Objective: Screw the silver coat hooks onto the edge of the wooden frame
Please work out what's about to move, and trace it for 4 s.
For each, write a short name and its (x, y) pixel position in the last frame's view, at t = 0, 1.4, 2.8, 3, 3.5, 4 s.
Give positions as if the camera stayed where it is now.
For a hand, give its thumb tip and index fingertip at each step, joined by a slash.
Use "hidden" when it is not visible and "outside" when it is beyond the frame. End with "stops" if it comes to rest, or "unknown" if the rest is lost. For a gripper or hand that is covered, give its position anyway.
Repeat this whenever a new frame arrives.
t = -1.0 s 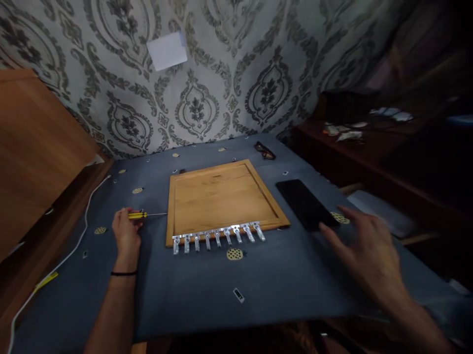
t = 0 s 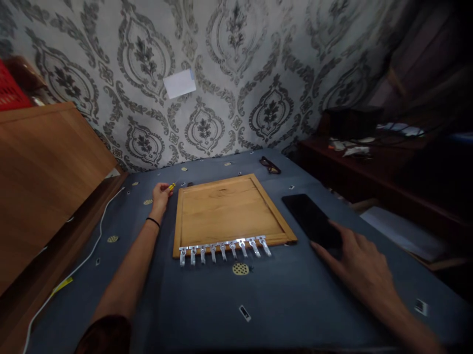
black smartphone: (312, 220) (359, 235) (195, 259) (212, 242) (291, 209) (302, 205)
right hand: (315, 237)/(327, 223) (406, 266)/(399, 248) (206, 245)/(178, 255) (223, 231)/(195, 240) (299, 206)/(265, 202) (313, 209)/(274, 203)

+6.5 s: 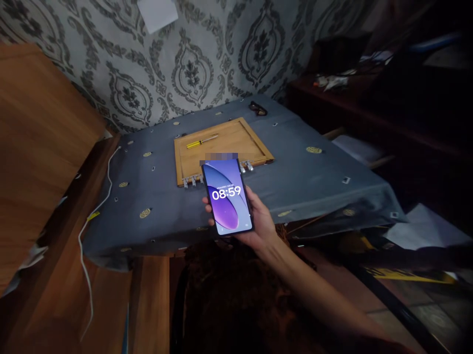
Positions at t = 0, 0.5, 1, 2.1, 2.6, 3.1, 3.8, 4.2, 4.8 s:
black smartphone: (227, 196) (233, 205) (228, 218) hidden (225, 208) (220, 218) (224, 212) (216, 218) (217, 214)
right hand: (239, 183)/(213, 188) (249, 191)/(219, 197) (239, 207)/(222, 211) unknown

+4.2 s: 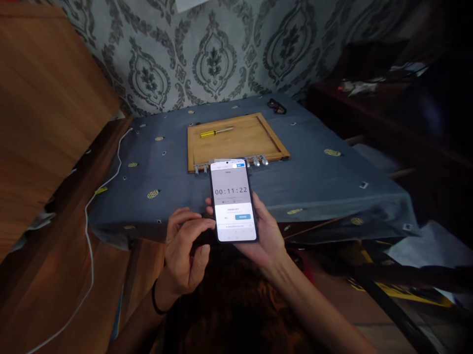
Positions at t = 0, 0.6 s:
left hand: (206, 244)/(214, 223) (235, 250)/(244, 226)

